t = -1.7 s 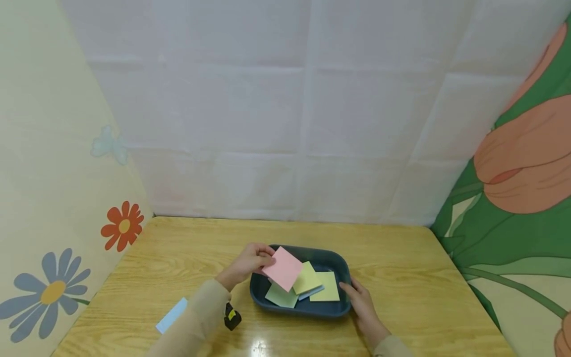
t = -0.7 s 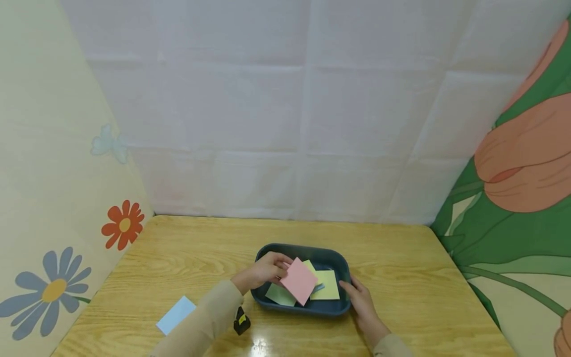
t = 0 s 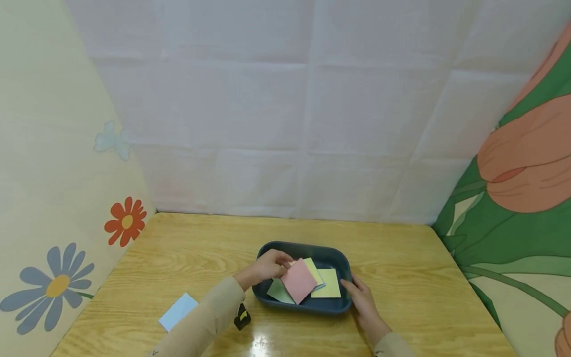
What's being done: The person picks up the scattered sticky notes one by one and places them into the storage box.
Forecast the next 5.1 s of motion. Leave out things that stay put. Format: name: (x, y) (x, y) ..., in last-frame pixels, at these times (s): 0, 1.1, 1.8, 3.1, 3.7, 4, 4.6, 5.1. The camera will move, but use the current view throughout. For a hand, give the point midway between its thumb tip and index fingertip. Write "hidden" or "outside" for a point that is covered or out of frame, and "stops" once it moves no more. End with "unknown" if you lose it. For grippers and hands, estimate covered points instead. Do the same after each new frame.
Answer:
left hand: (292, 270) (280, 261) (262, 262) (240, 271) (229, 278) (223, 281) (206, 291) (194, 296)

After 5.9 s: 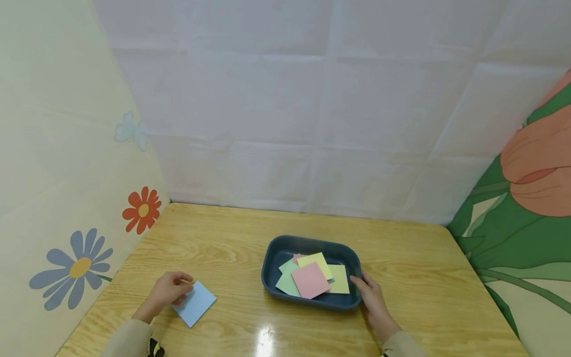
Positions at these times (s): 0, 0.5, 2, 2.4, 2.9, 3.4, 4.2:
blue sticky note pad: (194, 303) (194, 303) (195, 303) (196, 302) (196, 302) (196, 302) (204, 296)

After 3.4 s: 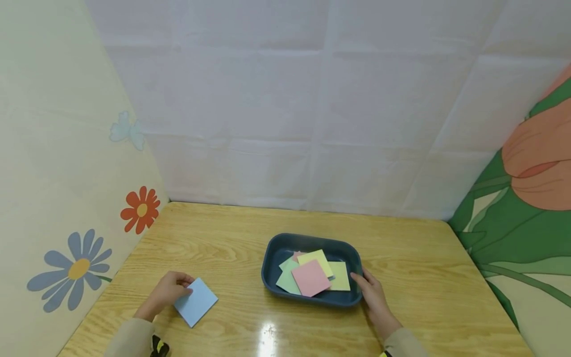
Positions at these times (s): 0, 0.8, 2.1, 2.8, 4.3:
blue sticky note pad: (195, 302) (204, 296) (225, 283) (240, 277) (265, 265)
left hand: (191, 291) (198, 286) (220, 273) (234, 266) (261, 254)

